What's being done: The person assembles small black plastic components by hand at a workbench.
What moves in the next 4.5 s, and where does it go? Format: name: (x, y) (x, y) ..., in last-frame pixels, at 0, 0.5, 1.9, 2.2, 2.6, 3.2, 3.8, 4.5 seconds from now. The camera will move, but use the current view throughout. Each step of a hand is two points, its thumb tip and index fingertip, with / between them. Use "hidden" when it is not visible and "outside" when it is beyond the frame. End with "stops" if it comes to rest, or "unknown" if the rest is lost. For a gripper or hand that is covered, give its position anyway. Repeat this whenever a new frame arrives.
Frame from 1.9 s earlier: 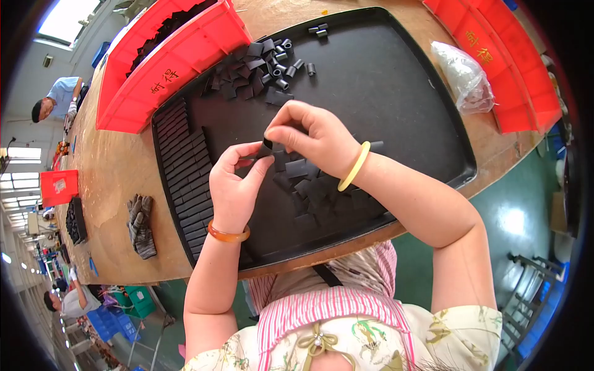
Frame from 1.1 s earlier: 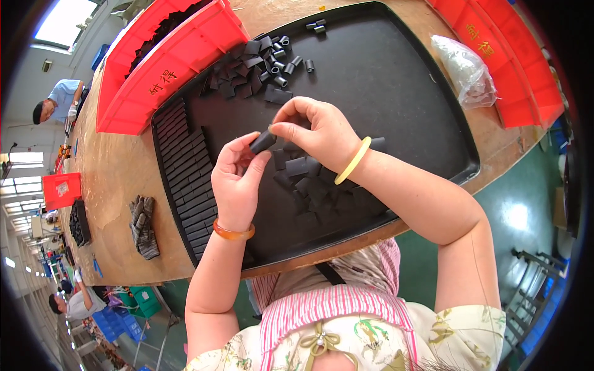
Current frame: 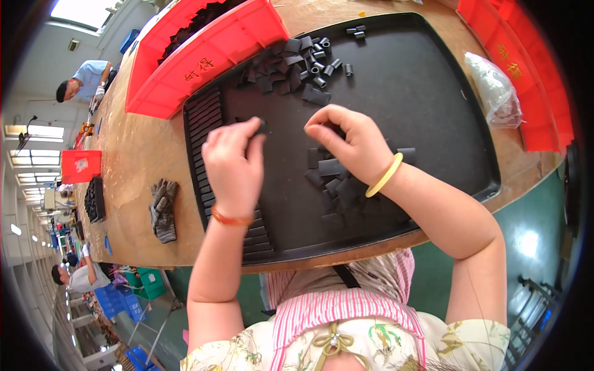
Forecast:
black rubber sleeve: hidden hidden (280, 148) (291, 146) (294, 149) (296, 151) (225, 106) hidden
small dark cylindrical core: hidden hidden (324, 133) (317, 135) (302, 139) hidden hidden hidden
left hand: (258, 137)/(256, 123) (222, 132)/(225, 117) (285, 154)/(284, 140) (296, 159)/(292, 141) (300, 159)/(296, 140) (300, 160)/(297, 138) (222, 111)/(220, 101) (261, 147)/(270, 133)
right hand: (311, 132)/(312, 128) (318, 123)/(321, 122) (316, 137)/(311, 139) (311, 137)/(309, 130) (306, 147)/(318, 138) (309, 152)/(311, 145) (313, 136)/(317, 133) (321, 141)/(317, 128)

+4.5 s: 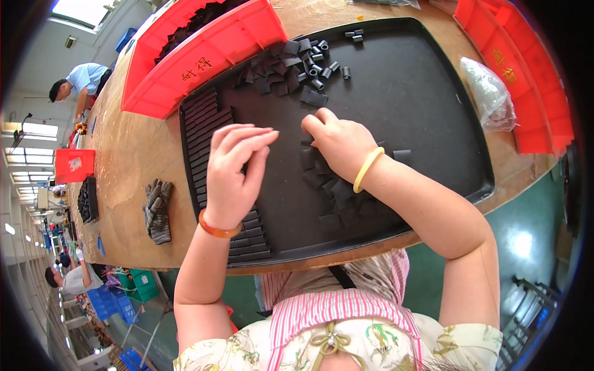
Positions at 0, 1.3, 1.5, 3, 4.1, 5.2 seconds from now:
black rubber sleeve: hidden (288, 157) (288, 156) (317, 174) (292, 158) hidden
small dark cylindrical core: hidden (343, 152) (336, 141) (326, 139) hidden hidden
small dark cylindrical core: hidden (362, 157) (358, 154) (340, 155) hidden hidden
left hand: (262, 147)/(271, 133) (293, 167)/(286, 154) (292, 168)/(286, 152) (322, 188)/(317, 166) (299, 165)/(291, 152) (216, 115)/(222, 103)
right hand: (320, 143)/(315, 130) (347, 144)/(326, 130) (347, 133)/(328, 116) (334, 144)/(315, 124) (303, 159)/(309, 150) (309, 149)/(313, 145)

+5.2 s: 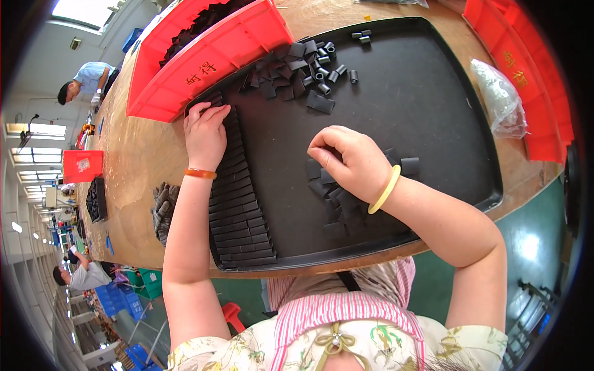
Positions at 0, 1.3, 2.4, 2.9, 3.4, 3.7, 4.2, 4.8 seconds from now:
small dark cylindrical core: hidden hidden (328, 164) (314, 145) (303, 157) hidden hidden hidden
black rubber sleeve: hidden (304, 156) (297, 162) (292, 157) (296, 163) (296, 163) (225, 109) hidden
left hand: (220, 119)/(226, 107) (300, 172)/(295, 149) (298, 168)/(294, 143) (292, 167)/(292, 151) (298, 171)/(300, 148) (298, 172)/(298, 150) (226, 116)/(223, 103) (212, 116)/(222, 100)
right hand: (314, 156)/(319, 152) (305, 169)/(319, 159) (315, 159)/(313, 153) (310, 152)/(308, 145) (307, 166)/(314, 155) (309, 168)/(313, 159) (312, 158)/(314, 152) (310, 163)/(311, 158)

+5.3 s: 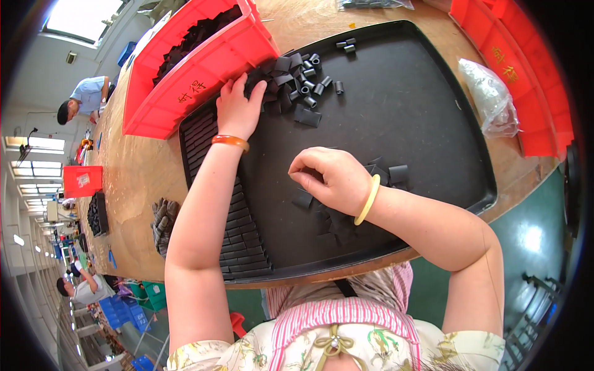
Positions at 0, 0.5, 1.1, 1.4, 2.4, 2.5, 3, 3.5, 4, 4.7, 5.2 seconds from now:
pile of flat black sleeves: (267, 83) (287, 92) (289, 125) (331, 174) (327, 203) (331, 204) (330, 197) stops
handful of dark cylindrical cores: hidden hidden hidden hidden (317, 137) (324, 116) (324, 105) (333, 98) (340, 92) (345, 113) (339, 112)
left hand: (265, 86)/(244, 75) (291, 97)/(269, 71) (287, 128)/(284, 113) (321, 179)/(312, 157) (326, 223)/(314, 177) (329, 222)/(320, 176) (317, 145)/(312, 113) (317, 151)/(323, 129) (302, 116)/(304, 109) (322, 122)/(317, 104) (281, 108)/(250, 91)
right hand: (299, 176)/(298, 172) (296, 180)/(295, 174) (294, 179)/(292, 173) (334, 101)/(333, 96) (319, 149)/(324, 130) (325, 125)/(321, 116) (336, 97)/(332, 101) (333, 116)/(325, 98) (335, 94)/(338, 87) (338, 85)/(328, 100) (330, 94)/(327, 104)

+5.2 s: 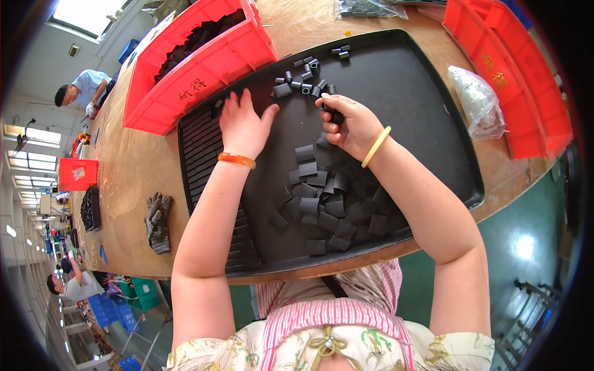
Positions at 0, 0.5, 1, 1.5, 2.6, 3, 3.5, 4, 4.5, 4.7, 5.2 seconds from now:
handful of dark cylindrical cores: (332, 113) (333, 116) (340, 119) (337, 124) (322, 136) (322, 130) (321, 147) (312, 140) (314, 148) (314, 152) (323, 137)
black rubber sleeve: (282, 90) (282, 90) (282, 90) (282, 90) (260, 128) (290, 133) (280, 147) (285, 156) (282, 154) (281, 155) (209, 110)
left hand: (278, 109)/(249, 92) (297, 110)/(287, 87) (237, 101)/(235, 95) (238, 97)/(229, 95) (279, 127)/(269, 120) (288, 141)/(280, 137) (287, 158)/(277, 139) (291, 164)/(287, 148) (290, 162)/(285, 143) (288, 162)/(283, 143) (216, 113)/(213, 105)
right hand: (324, 96)/(321, 106) (329, 94)/(323, 106) (333, 91)/(333, 104) (328, 97)/(321, 106) (305, 114)/(309, 127) (297, 133)/(300, 127) (302, 124)/(301, 146) (292, 143)/(296, 144) (292, 156)/(296, 145) (293, 158)/(295, 148) (298, 134)/(303, 137)

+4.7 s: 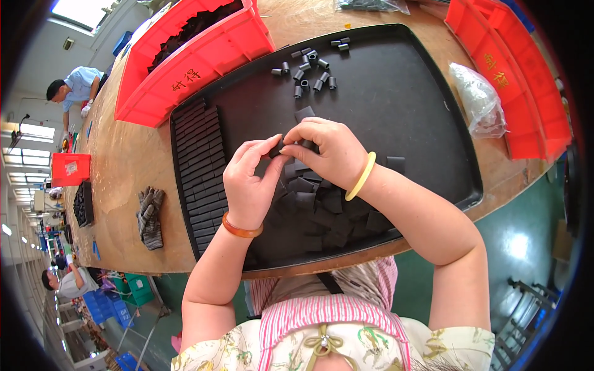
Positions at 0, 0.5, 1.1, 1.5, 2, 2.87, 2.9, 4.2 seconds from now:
handful of dark cylindrical cores: (310, 146) (319, 131) (337, 118) (337, 111) (332, 121) hidden hidden hidden
black rubber sleeve: (276, 148) (202, 102) hidden hidden hidden hidden hidden hidden
black rubber sleeve: (304, 113) (304, 113) (304, 113) (305, 114) (279, 128) hidden hidden (278, 152)
left hand: (283, 156)/(278, 136) (209, 105)/(206, 97) (199, 118)/(209, 100) (308, 123)/(296, 108) (286, 141)/(275, 121) (284, 160)/(279, 138) (285, 160)/(279, 138) (286, 159)/(281, 146)
right hand: (288, 152)/(290, 142) (294, 127)/(298, 131) (331, 90)/(325, 97) (335, 84)/(328, 95) (325, 92)/(319, 104) (288, 133)/(290, 141) (287, 137)/(290, 144) (288, 143)/(296, 131)

